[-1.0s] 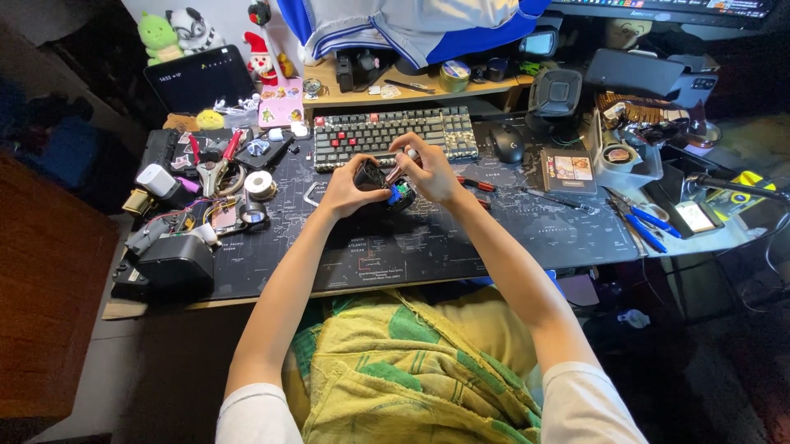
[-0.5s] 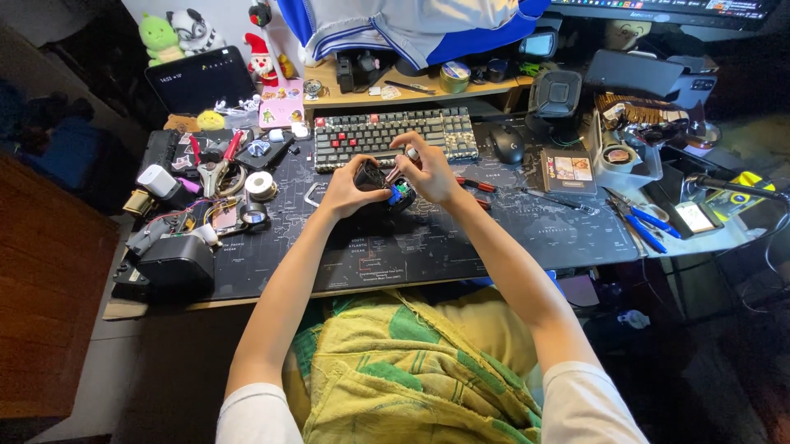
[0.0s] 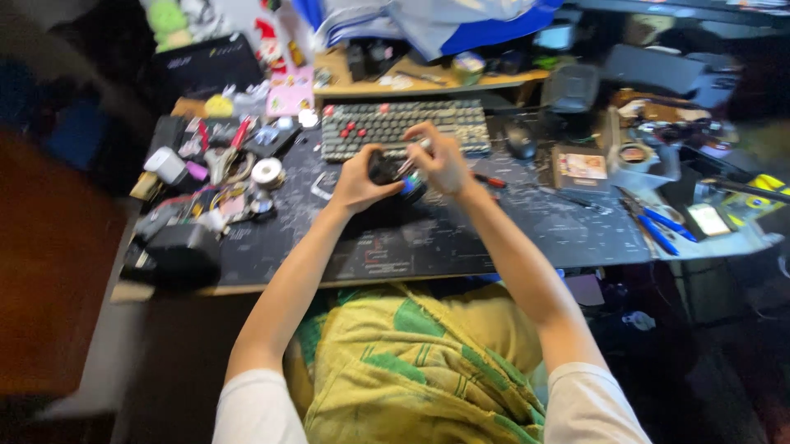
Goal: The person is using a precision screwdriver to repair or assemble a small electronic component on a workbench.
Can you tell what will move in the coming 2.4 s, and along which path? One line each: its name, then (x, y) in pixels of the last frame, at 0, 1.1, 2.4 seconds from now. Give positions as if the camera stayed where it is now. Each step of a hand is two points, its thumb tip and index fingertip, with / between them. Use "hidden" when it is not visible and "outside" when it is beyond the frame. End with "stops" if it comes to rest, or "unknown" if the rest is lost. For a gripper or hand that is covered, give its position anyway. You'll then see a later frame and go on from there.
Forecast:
silver precision screwdriver: (412, 158) (439, 162) (413, 163)
left hand: (404, 186)/(385, 149) (420, 187)/(429, 158) (451, 292)/(450, 309)
right hand: (409, 147)/(404, 139) (434, 172)/(428, 172) (429, 203)/(409, 200)

